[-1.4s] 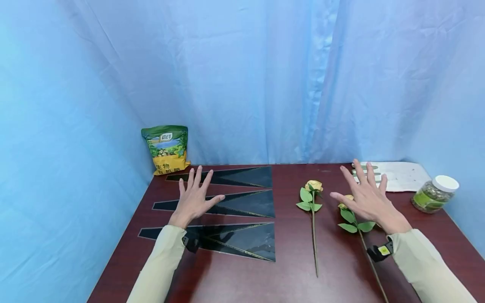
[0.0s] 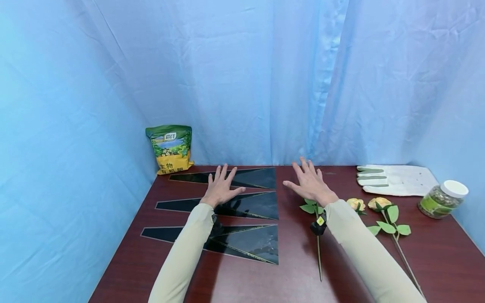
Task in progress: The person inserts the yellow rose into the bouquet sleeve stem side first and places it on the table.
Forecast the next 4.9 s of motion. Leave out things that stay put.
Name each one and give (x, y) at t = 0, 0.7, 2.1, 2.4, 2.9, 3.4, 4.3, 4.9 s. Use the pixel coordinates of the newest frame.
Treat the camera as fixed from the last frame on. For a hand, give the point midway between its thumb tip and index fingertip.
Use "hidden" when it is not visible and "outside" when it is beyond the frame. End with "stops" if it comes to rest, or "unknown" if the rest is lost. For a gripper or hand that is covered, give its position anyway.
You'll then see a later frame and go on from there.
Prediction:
black bouquet sleeve: (239, 178) (239, 178) (239, 178) (239, 178) (232, 175) stops
right hand: (292, 172) (278, 182) (279, 180) (280, 178) (277, 175) (272, 166) (277, 160) (269, 165)

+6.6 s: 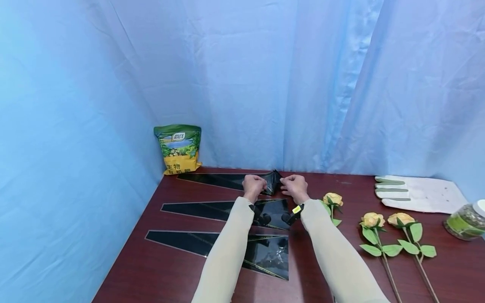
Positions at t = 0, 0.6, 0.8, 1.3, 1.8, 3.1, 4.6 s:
right hand: (285, 179) (285, 180) (283, 179) (282, 173) (299, 169) (342, 238) (337, 237)

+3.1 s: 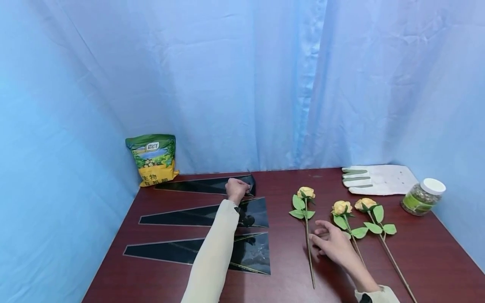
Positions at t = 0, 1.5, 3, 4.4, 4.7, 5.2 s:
yellow rose: (306, 212) (307, 211) (330, 196) (331, 182) (325, 179) (315, 171)
right hand: (314, 228) (310, 227) (315, 204) (313, 183) (306, 179) (296, 173)

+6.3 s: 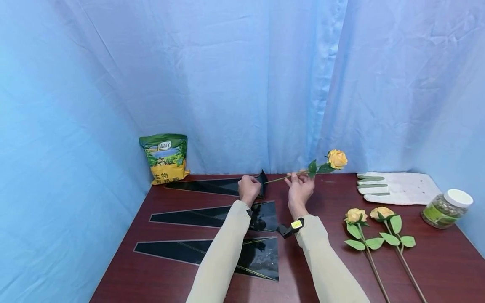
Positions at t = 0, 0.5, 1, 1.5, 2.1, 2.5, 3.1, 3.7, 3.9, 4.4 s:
black bouquet sleeve: (227, 187) (230, 188) (230, 188) (231, 188) (232, 189) (232, 189) (236, 188) stops
yellow rose: (316, 171) (314, 172) (314, 170) (303, 169) (297, 174) (297, 173) (292, 171) (287, 171) stops
left hand: (262, 186) (265, 182) (266, 181) (270, 179) (271, 177) (271, 176) (274, 175) stops
right hand: (298, 171) (297, 173) (297, 173) (291, 171) (288, 171) (289, 171) (285, 174) (288, 171) (285, 173) (292, 169)

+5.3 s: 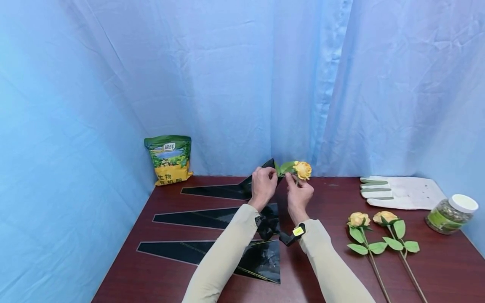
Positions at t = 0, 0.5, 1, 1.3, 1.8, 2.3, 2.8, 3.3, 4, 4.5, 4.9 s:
yellow rose: (286, 171) (284, 170) (285, 170) (284, 170) (285, 169) (285, 171) (286, 172) (286, 172) (283, 175) (280, 178) (275, 179)
left hand: (281, 172) (281, 172) (280, 172) (280, 172) (283, 171) (286, 173) (274, 165) (269, 179) (269, 182) stops
right hand: (291, 172) (287, 174) (290, 171) (290, 172) (289, 172) (289, 173) (291, 173) (291, 173) (293, 170) (303, 167) (297, 167)

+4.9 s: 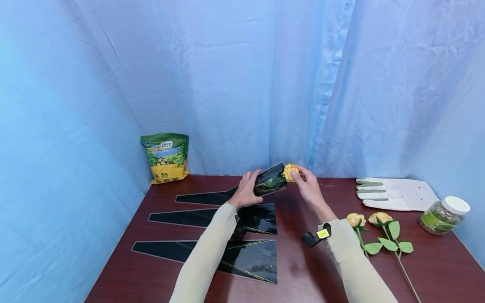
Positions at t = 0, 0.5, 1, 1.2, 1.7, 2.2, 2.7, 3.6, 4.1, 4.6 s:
black bouquet sleeve: (239, 191) (241, 191) (241, 191) (241, 191) (243, 190) (241, 190) (238, 190) (228, 189) (221, 190) (220, 191)
yellow rose: (274, 179) (272, 180) (273, 181) (273, 181) (271, 182) (267, 183) (262, 185) (253, 187) (248, 188) (249, 189)
left hand: (266, 183) (268, 183) (269, 183) (269, 183) (269, 183) (269, 182) (267, 182) (260, 183) (254, 184) (253, 184)
right hand: (296, 167) (293, 167) (290, 171) (291, 172) (292, 173) (288, 178) (283, 178) (276, 189) (273, 193) (273, 195)

